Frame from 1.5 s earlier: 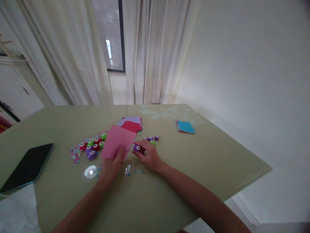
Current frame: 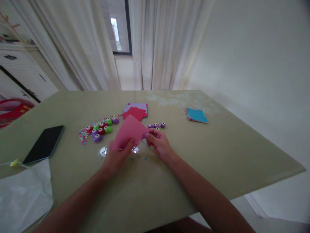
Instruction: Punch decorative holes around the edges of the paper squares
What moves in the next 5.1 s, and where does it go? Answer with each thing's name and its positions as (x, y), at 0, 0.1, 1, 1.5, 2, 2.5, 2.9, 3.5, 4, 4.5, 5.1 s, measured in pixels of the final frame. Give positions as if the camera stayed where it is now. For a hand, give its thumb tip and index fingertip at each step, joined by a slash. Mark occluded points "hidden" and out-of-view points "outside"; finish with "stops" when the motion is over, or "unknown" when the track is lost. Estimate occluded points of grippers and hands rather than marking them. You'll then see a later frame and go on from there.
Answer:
pink paper square: (130, 132) (130, 132) (131, 131) (131, 132) (131, 132) (132, 132) (132, 133) (126, 131) (139, 137) (136, 135) (146, 121)
purple craft punch: (146, 135) (146, 135) (144, 138) (144, 139) (143, 139) (144, 139) (143, 140) (164, 124) (173, 127) (170, 129) (170, 129)
left hand: (133, 139)/(130, 145) (133, 139)/(132, 144) (133, 140)/(130, 146) (134, 140)/(132, 145) (133, 140)/(131, 146) (134, 141)/(132, 145) (134, 141)/(133, 146) (130, 137)/(128, 138) (138, 146)/(133, 152) (135, 141)/(135, 147) (137, 139)/(137, 140)
right hand: (145, 135)/(145, 135) (144, 134)/(144, 136) (142, 137)/(143, 141) (141, 137)/(142, 141) (141, 137)/(142, 142) (141, 137)/(142, 143) (140, 138)/(141, 143) (159, 123)/(159, 120) (167, 124)/(170, 128) (154, 130)/(152, 130) (153, 129)/(154, 131)

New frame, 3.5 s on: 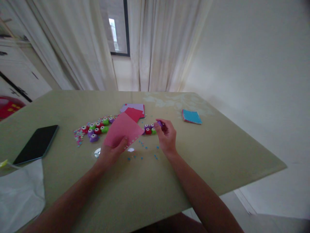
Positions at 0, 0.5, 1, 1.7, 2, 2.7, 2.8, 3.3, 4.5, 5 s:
pink paper square: (123, 131) (135, 137) (133, 135) (143, 121) (126, 122) (89, 117) (97, 118) (113, 121) (116, 125) (119, 126)
purple craft punch: (160, 124) (169, 127) (166, 130) stops
green craft punch: (105, 129) (105, 129) (105, 129) (105, 129) (105, 129) (118, 136) (120, 137) (130, 137) (136, 134) (137, 133)
left hand: (127, 137)/(125, 138) (135, 145)/(130, 151) (132, 141)/(131, 147) (134, 138)/(134, 140) (127, 132)/(128, 142) (106, 126)/(113, 138) (111, 127)/(116, 139) (124, 130)/(123, 130) (130, 134)/(128, 133) (132, 134)/(130, 134)
right hand: (155, 123)/(155, 121) (163, 124)/(166, 128) (150, 130)/(149, 131) (149, 129)/(150, 131) (140, 133)/(138, 134) (114, 137)/(111, 135) (116, 138)/(116, 133) (126, 141)/(129, 134) (134, 136)/(136, 134) (135, 135)/(135, 134)

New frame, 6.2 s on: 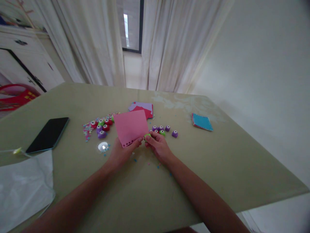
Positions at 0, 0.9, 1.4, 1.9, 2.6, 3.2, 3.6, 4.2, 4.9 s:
pink paper square: (131, 127) (131, 128) (131, 129) (127, 126) (136, 124) (141, 124) (140, 123) (132, 123) (133, 123)
green craft punch: (147, 137) (147, 137) (148, 137) (169, 124) (178, 129) stops
purple craft punch: (102, 135) (102, 135) (102, 135) (102, 135) (102, 135) (97, 144) (92, 153) (148, 136) (148, 136)
right hand: (145, 137)/(144, 138) (145, 136)/(144, 139) (143, 136)/(144, 139) (171, 121)/(169, 121) (112, 144)/(112, 139) unknown

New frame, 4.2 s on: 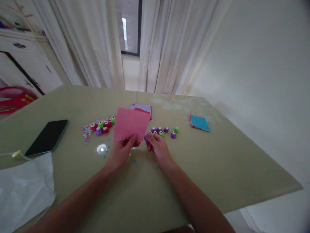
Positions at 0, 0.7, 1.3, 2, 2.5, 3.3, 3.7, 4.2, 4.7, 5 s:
pink paper square: (131, 124) (132, 125) (133, 125) (134, 127) (136, 128) (136, 127) (136, 128) (133, 127) stops
purple craft punch: (147, 137) (148, 137) (148, 137) (147, 138) (146, 140) (144, 141) (144, 141) (148, 139) (164, 131) (182, 126)
left hand: (139, 134)/(138, 138) (140, 135)/(138, 140) (139, 136)/(139, 139) (141, 138)/(140, 141) (143, 140)/(142, 141) (143, 139)/(141, 141) (142, 140)/(141, 143) (141, 138)/(139, 141) (139, 136)/(137, 140) (139, 136)/(137, 141)
right hand: (148, 132)/(148, 141) (147, 132)/(148, 141) (146, 132)/(148, 141) (147, 132)/(147, 139) (146, 133)/(148, 142) (142, 137)/(145, 143) (141, 137)/(145, 143) (149, 131)/(148, 141) (169, 124)/(159, 127) (182, 120)/(179, 120)

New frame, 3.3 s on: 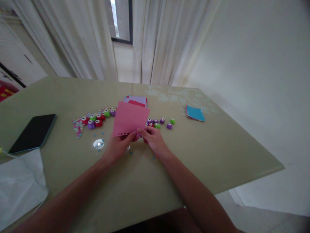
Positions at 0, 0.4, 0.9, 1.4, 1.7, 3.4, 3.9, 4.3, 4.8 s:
pink paper square: (131, 118) (131, 119) (128, 119) (124, 118) (126, 119) (130, 119) (133, 120) (130, 119) (126, 118)
purple craft punch: (139, 133) (140, 133) (144, 130) (160, 122) (178, 116) (165, 129) stops
red craft punch: (98, 123) (98, 123) (98, 123) (98, 123) (98, 123) (98, 123) (100, 126) (102, 131) (145, 129)
left hand: (138, 131)/(137, 133) (138, 131)/(137, 135) (136, 130)/(135, 133) (134, 128)/(133, 133) (134, 128)/(133, 133) (138, 128)/(137, 132) (133, 132)/(125, 130) unknown
right hand: (137, 128)/(141, 135) (137, 129)/(141, 135) (145, 122)/(144, 132) (165, 114)/(155, 119) (178, 111)/(175, 111) (126, 125)/(127, 116) unknown

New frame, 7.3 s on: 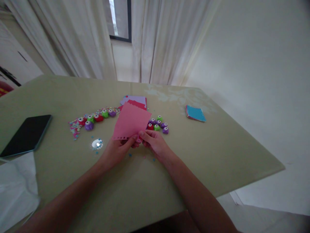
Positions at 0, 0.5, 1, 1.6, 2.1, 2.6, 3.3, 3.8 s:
pink paper square: (132, 122) (131, 124) (125, 120) (135, 115) hidden hidden (125, 119) (125, 118)
red craft punch: (140, 137) (140, 138) (173, 120) (170, 124) stops
purple craft punch: hidden hidden hidden hidden hidden (128, 130) (144, 131) (143, 132)
right hand: (139, 131)/(139, 139) (137, 133)/(139, 138) (166, 117)/(167, 117) (115, 126)/(117, 122) (80, 129)/(83, 126) (116, 138)/(117, 127) (142, 129)/(142, 129) (141, 131)/(139, 131)

